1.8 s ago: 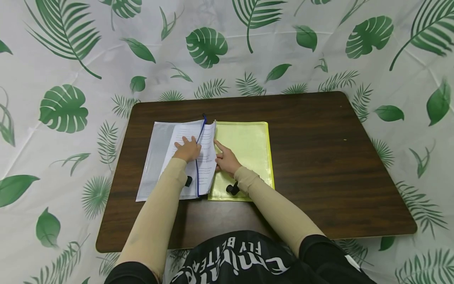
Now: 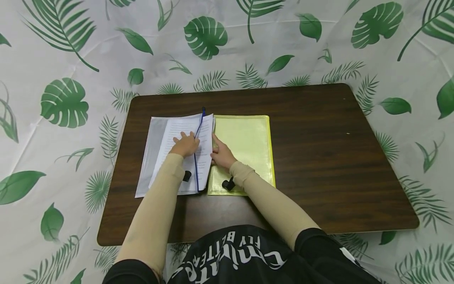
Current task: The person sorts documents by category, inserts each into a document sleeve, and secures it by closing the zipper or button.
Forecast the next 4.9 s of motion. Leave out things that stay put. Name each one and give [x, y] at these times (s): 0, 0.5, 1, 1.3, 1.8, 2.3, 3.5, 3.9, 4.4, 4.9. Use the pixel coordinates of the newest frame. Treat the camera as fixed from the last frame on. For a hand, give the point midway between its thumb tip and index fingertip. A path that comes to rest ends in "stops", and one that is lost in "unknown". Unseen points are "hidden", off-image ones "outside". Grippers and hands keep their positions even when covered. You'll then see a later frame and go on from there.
printed white paper sheets: [184, 152] [182, 152] [181, 151] [178, 152] [177, 153] [176, 154] [174, 154] [173, 154] stops
right hand: [214, 143] [212, 142] [211, 143] [209, 143] [209, 143] [208, 143] [208, 142] [206, 142] stops

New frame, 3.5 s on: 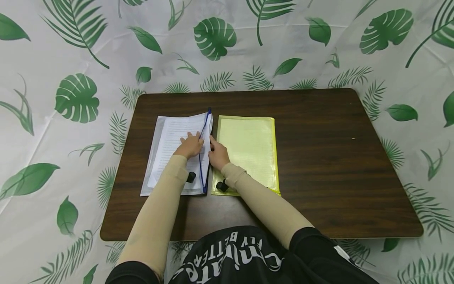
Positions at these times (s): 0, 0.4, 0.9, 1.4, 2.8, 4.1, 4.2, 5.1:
printed white paper sheets: [181, 153] [179, 154] [179, 154] [177, 153] [174, 140] stops
left hand: [202, 134] [202, 134] [202, 134] [201, 134] [204, 141] [201, 135] [198, 126] [208, 120]
right hand: [213, 142] [211, 143] [210, 143] [208, 142] [213, 116] [210, 123] stops

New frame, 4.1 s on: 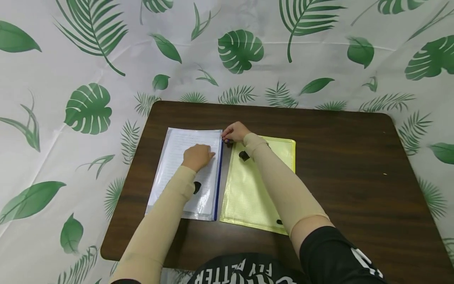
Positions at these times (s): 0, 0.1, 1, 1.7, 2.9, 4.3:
clear document sleeve with blue zipper: [187, 172] [189, 173] [190, 176] [189, 180] [190, 183] [190, 185]
left hand: [215, 151] [214, 141] [224, 135] [224, 139] stops
right hand: [226, 138] [226, 137] [225, 138] [224, 147] [223, 159] [222, 175]

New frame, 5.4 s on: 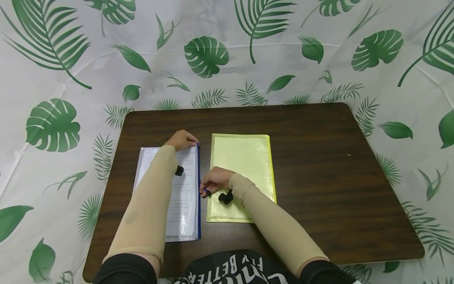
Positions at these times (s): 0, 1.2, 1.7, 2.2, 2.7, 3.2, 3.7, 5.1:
right hand: [203, 186] [203, 193] [204, 195] [203, 197] [203, 199] [203, 200] [204, 202] [204, 205]

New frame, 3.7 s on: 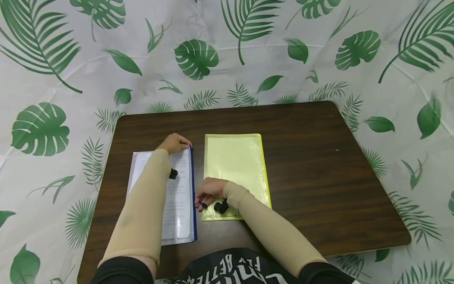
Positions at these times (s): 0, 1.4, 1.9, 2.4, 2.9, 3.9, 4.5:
right hand: [198, 201] [198, 204] [198, 208] [198, 209] [199, 211] [199, 215] [200, 217]

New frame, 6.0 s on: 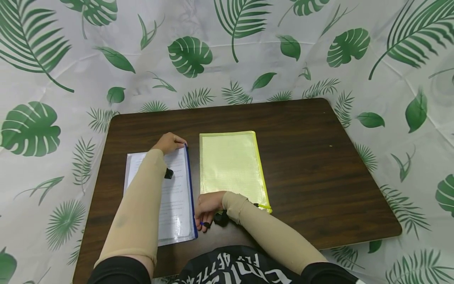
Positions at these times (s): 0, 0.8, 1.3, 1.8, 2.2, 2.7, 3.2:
right hand: [199, 223] [200, 228] [200, 229] [201, 231] [202, 234] stops

